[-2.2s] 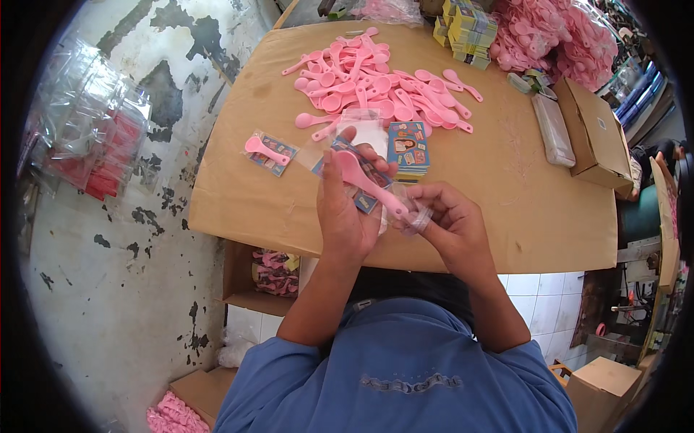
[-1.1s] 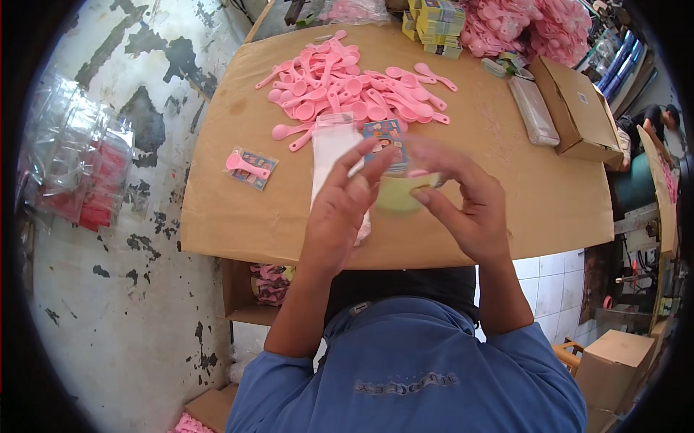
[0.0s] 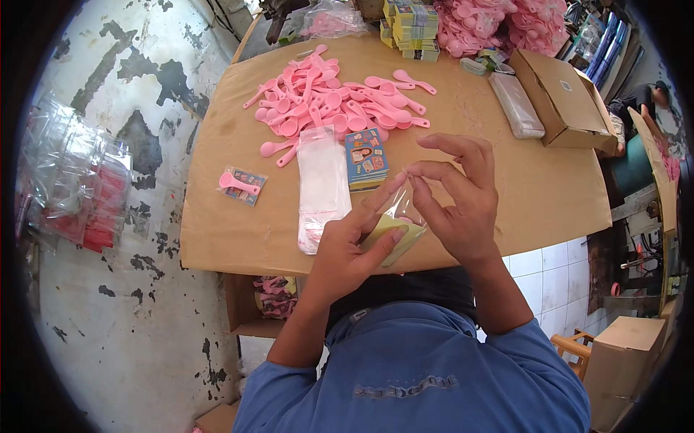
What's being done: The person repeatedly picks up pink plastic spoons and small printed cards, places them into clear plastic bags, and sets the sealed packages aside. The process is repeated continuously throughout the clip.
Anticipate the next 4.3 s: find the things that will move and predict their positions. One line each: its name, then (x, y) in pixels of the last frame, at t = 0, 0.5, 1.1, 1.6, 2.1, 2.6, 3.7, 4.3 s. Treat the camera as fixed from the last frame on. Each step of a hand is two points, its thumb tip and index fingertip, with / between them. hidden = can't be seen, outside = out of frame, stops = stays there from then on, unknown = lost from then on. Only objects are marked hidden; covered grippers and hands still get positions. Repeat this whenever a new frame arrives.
clear bag packed with pink spoon and card: (395, 225) (380, 225) (393, 227) (377, 216) (386, 217) (396, 231) (245, 170) (245, 170)
clear plastic bag: hidden hidden hidden hidden hidden hidden (325, 186) (279, 163)
blue printed card with yellow back: (367, 153) (367, 153) (367, 153) (367, 153) (367, 153) (367, 153) (366, 154) (401, 137)
left hand: (397, 235)/(389, 179) (383, 221)/(371, 174) (394, 227)/(385, 177) (373, 204)/(376, 188) (369, 204)/(370, 186) (361, 218)/(363, 208) (300, 181)/(289, 180) (277, 179)/(278, 178)
right hand: (420, 181)/(418, 166) (431, 176)/(430, 159) (417, 175)/(416, 161) (473, 169)/(470, 166) (405, 192)/(399, 188) (422, 204)/(418, 206) (372, 156)/(392, 158) (412, 141)/(412, 137)

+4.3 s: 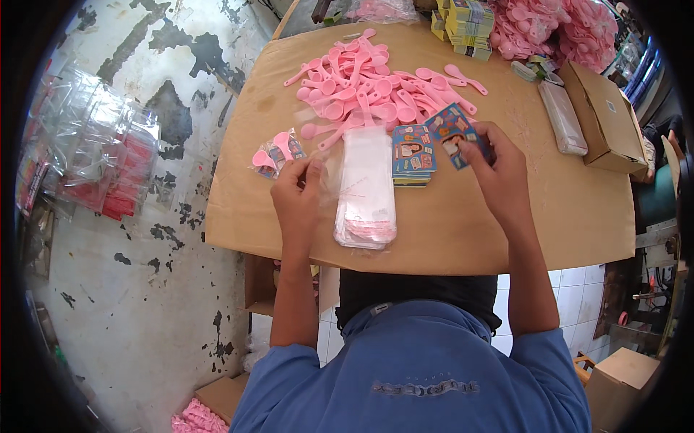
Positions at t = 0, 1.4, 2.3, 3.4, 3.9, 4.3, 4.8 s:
clear plastic bag: (322, 146) (337, 161) (398, 158) (354, 189) (316, 199) (314, 185) (384, 196)
blue printed card with yellow back: (457, 136) (411, 187) (413, 169) (348, 189) (311, 200) (308, 184) (377, 193)
pink plastic spoon: (464, 78) (464, 78) (464, 78) (464, 78) (471, 71) (425, 203) (372, 187)
left hand: (319, 162)/(318, 161) (337, 164)/(336, 154) (414, 180)/(411, 162) (322, 159)/(340, 145) (281, 179)/(299, 160) (269, 174)/(287, 145) (341, 168)/(371, 148)
right hand: (465, 142)/(464, 137) (425, 190)/(423, 188) (436, 180)/(434, 171) (430, 196)/(431, 186) (478, 82)/(479, 75) (452, 210)/(443, 203) (414, 220)/(424, 206)

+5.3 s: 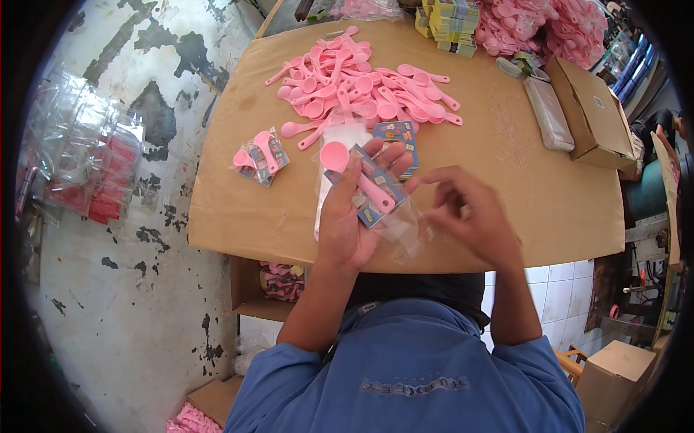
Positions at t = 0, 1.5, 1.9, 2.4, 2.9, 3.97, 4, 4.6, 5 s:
clear plastic bag: (369, 191) (427, 213) (432, 219) (408, 214) (420, 204) (423, 207) (423, 208) (268, 153) (266, 163)
blue printed card with yellow back: (367, 187) (425, 223) (429, 230) (406, 219) (420, 204) (423, 207) (422, 208) (270, 156) (270, 164)
pink plastic spoon: (357, 175) hidden hidden hidden hidden hidden hidden (269, 152) (260, 161)
left hand: (350, 156)/(378, 140) (426, 209)/(416, 153) (431, 221)/(423, 163) (406, 204)/(404, 182) (415, 190)/(414, 174) (409, 211)/(406, 183) (413, 214)/(409, 180) (259, 157)/(254, 144) (275, 185)/(281, 163)
right hand: (435, 207)/(441, 175) (443, 170)/(449, 149) (453, 166)/(455, 152) (542, 120)/(544, 114) (458, 188)/(454, 175) (441, 195)/(444, 186) (441, 195)/(446, 184) (484, 183)/(484, 183) (499, 179)/(507, 162)

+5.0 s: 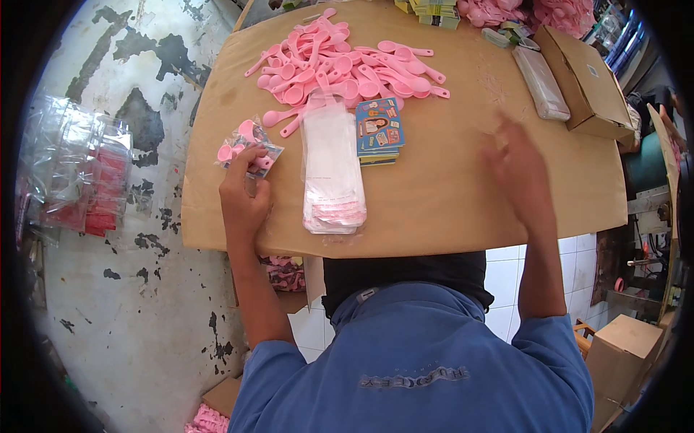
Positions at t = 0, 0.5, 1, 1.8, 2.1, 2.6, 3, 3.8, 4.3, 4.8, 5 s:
clear plastic bag: hidden (327, 159) (290, 142) (302, 154) (325, 144) (358, 145) (361, 180) (303, 178) (282, 178) (315, 170) (300, 174)
blue printed card with yellow back: (380, 124) (380, 124) (377, 123) (381, 171) (382, 184) (379, 158) (351, 185) (292, 178) (270, 178) (298, 166) (284, 173)
pink plastic spoon: (420, 65) (420, 65) (420, 65) (420, 65) (420, 65) (420, 65) (420, 65) (423, 65) (434, 53) (369, 185) (380, 185)
left hand: (260, 178)/(263, 156) (319, 159)/(298, 170) (292, 157)/(288, 159) (313, 147)/(314, 137) (339, 149)/(343, 138) (375, 159)/(370, 135) (346, 157)/(318, 106) (264, 153)/(278, 128) (235, 170)/(252, 135) (263, 161)/(284, 118) (252, 168)/(270, 124)
right hand: (488, 151)/(496, 134) (493, 111)/(497, 109) (386, 125)/(411, 128) (398, 176)/(393, 175) (398, 188)/(391, 173) (400, 165)/(396, 156) (381, 193)/(382, 195) (439, 82)/(442, 76) (457, 78)/(460, 75) (409, 198)/(406, 188) (423, 195)/(421, 186)

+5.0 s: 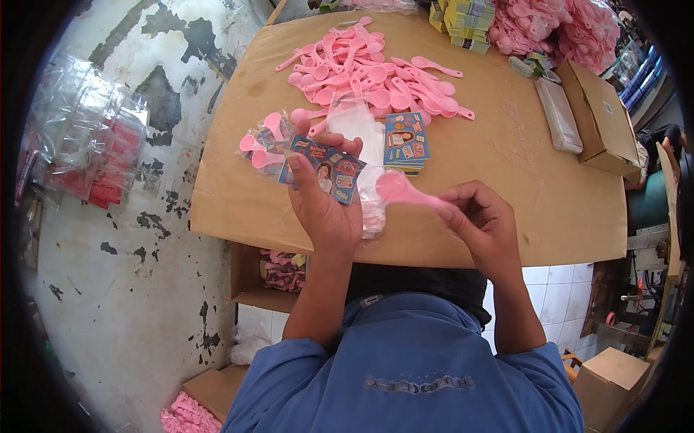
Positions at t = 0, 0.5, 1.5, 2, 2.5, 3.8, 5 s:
clear plastic bag: (332, 173) (345, 166) (387, 178) (417, 206) (430, 209) (430, 205) (446, 216)
blue printed card with yellow back: (323, 169) (336, 161) (383, 174) (414, 198) (430, 214) (428, 210) (445, 217)
pink plastic spoon: (409, 194) (407, 190) (375, 166) (407, 189) hidden hidden hidden
left hand: (287, 160)/(306, 119) (297, 152)/(317, 108) (360, 143)/(386, 127) (400, 160)/(426, 146) (433, 195)/(434, 166) (427, 196)/(427, 181) (426, 211)/(423, 187)
right hand: (445, 209)/(443, 200) (443, 207)/(442, 199) (427, 221)/(426, 194) (441, 206)/(418, 201) (442, 204)/(458, 155) (488, 186)/(484, 177) (463, 202)/(474, 183)

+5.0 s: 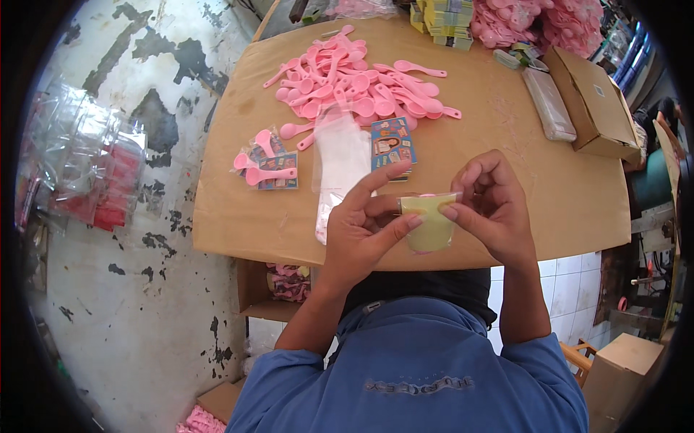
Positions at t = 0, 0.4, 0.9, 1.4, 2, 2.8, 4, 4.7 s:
clear plastic bag: (429, 221) (257, 142) (263, 141) stops
blue printed card with yellow back: (429, 221) (262, 143) stops
clear plastic bag: hidden hidden (343, 167) (293, 134) (309, 165) (343, 154) (378, 198) (308, 200)
blue printed card with yellow back: (393, 142) (393, 142) (390, 145) (426, 116) (416, 181) (415, 193) (369, 195) (297, 199)
left hand: (412, 217)/(407, 193) (270, 171)/(268, 156) (320, 157)/(307, 155) (293, 150)/(292, 146) (340, 157)/(338, 149) (369, 164)/(365, 151) (366, 172)/(363, 136) (273, 173)/(287, 151)
right hand: (449, 205)/(458, 184) (483, 166)/(488, 162) (399, 148)/(418, 150) (428, 126)/(434, 125) (420, 191)/(415, 190) (420, 195)/(414, 191) (397, 208)/(405, 210) (435, 84)/(433, 76)

